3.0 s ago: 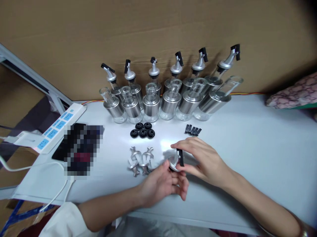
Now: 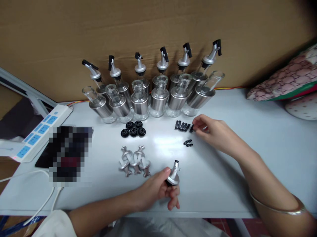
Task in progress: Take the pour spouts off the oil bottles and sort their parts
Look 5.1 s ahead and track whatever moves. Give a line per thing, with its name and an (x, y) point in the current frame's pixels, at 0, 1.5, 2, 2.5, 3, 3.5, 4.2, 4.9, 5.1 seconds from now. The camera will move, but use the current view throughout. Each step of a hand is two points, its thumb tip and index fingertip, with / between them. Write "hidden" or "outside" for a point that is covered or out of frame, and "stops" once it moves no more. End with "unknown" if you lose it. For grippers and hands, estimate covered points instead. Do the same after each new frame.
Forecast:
small black nozzle plug: (177, 161) (174, 158) (183, 147) (192, 135) (197, 136) (194, 137) (191, 140) hidden hidden
black rubber stopper: (170, 184) (165, 180) (168, 184) hidden hidden hidden hidden hidden (168, 183)
right hand: (198, 130)/(194, 127) (172, 155)/(173, 163) (172, 159)/(182, 169) (191, 133)/(194, 140) (194, 139)/(199, 143) (196, 138)/(193, 141) (194, 148)/(188, 142) (185, 151)/(180, 140) (183, 156)/(178, 147)

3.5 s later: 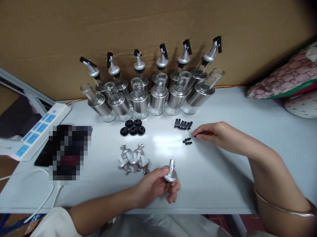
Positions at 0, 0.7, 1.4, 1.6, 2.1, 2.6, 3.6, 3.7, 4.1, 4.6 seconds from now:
silver pour spout body: (171, 173) (171, 173) (171, 172) (173, 174) (173, 173) (175, 163) (162, 145) (160, 144) (161, 143) (158, 148)
black rubber stopper: hidden hidden hidden (167, 181) (166, 172) (164, 162) (128, 121) (119, 119) (117, 126) (120, 125)
left hand: (169, 166)/(169, 185) (169, 167)/(169, 185) (169, 164)/(168, 184) (169, 162)/(167, 186) (167, 160)/(167, 184) (171, 167)/(161, 173) (127, 126)/(128, 118) (119, 124)/(119, 117) (116, 128)/(117, 124) (121, 128)/(118, 119)
right hand: (196, 136)/(192, 139) (194, 146)/(187, 141) (184, 149)/(180, 138) (182, 154)/(178, 145) (177, 174)/(176, 173) (185, 168)/(180, 157) (165, 142)/(166, 156) (164, 142)/(165, 154) (165, 141)/(167, 154) (159, 152)/(157, 152)

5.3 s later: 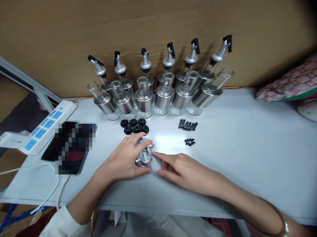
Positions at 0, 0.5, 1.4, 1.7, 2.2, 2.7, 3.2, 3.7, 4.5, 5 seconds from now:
glass oil bottle with steel sleeve: (205, 77) (205, 77) (205, 77) (205, 77) (245, 71) (238, 91) (208, 91) (206, 92) hidden (180, 168)
silver pour spout with stopper: (218, 55) (218, 55) (218, 55) (218, 55) (284, 27) (278, 49) (221, 69) (225, 67) hidden (191, 123)
black flip lever: (229, 42) (229, 42) (229, 42) (229, 42) (307, 4) (308, 23) (231, 56) (235, 56) hidden (222, 78)
left hand: (149, 168)/(151, 143) (148, 156)/(147, 140) (146, 152)/(150, 145) (146, 150)/(150, 145) (145, 149)/(150, 143) (145, 150)/(151, 144) (146, 152)/(151, 145) (147, 151)/(151, 144) (164, 161)/(159, 136) (191, 206)/(182, 171)

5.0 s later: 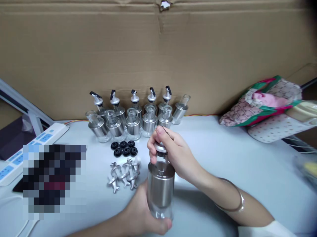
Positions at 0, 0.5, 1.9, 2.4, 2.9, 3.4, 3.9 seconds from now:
glass oil bottle with steel sleeve: (161, 186) (158, 207) (163, 195) (187, 136) (183, 123) (179, 121) (178, 123)
silver pour spout with stopper: (160, 146) (156, 151) (171, 151) (241, 116) (200, 112) (200, 113) (218, 102)
black flip lever: (167, 124) (149, 136) (172, 147) (242, 114) (200, 110) (200, 108) (228, 92)
left hand: (173, 228)/(167, 193) outside outside/(178, 211) (158, 178)/(170, 185) (159, 179)/(169, 186) stops
right hand: (155, 125)/(156, 145) (153, 128)/(155, 148) (160, 163)/(162, 163) (213, 122)/(219, 117) (187, 113)/(198, 118) (192, 110)/(191, 104) (216, 93)/(217, 90)

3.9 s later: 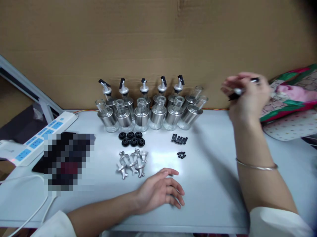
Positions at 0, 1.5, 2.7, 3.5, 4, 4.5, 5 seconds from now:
silver pour spout with stopper: (239, 92) (167, 177) (164, 181) (167, 185) (168, 183) (167, 181) (167, 180)
black flip lever: (254, 80) (167, 164) (168, 169) (169, 172) (172, 159) (190, 143) (186, 141)
left hand: (168, 170)/(177, 176) (164, 165)/(167, 189) (180, 192)/(173, 191) (183, 196)/(168, 196) (184, 198)/(171, 187) (175, 192)/(167, 178) (176, 190)/(167, 179)
right hand: (235, 83)/(239, 78) (166, 175)/(166, 163) (166, 178)/(164, 170) (166, 182)/(172, 175) (178, 154)/(179, 165) (191, 138)/(194, 145) (186, 146)/(186, 144)

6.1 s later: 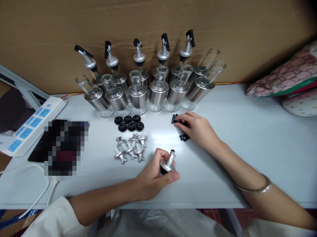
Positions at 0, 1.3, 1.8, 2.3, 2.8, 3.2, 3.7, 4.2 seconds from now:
silver pour spout with stopper: (168, 165) (166, 159) (166, 157) (166, 156) (165, 155) (165, 154) (169, 156) (169, 157)
small black nozzle plug: (173, 151) (169, 146) (170, 144) (170, 144) (171, 144) (171, 144) (175, 137) (179, 130)
left hand: (180, 174)/(169, 164) (175, 166)/(169, 162) (166, 158)/(169, 159) (164, 154)/(169, 161) (159, 150)/(169, 159) (167, 155)/(169, 165) (175, 162)/(171, 161) (174, 164)/(169, 161)
right hand: (176, 124)/(175, 122) (176, 128)/(172, 127) (173, 146)/(167, 146) (172, 144)/(169, 149) (173, 145)/(172, 150) (175, 142)/(171, 148) (177, 141)/(186, 155) (179, 130)/(178, 135)

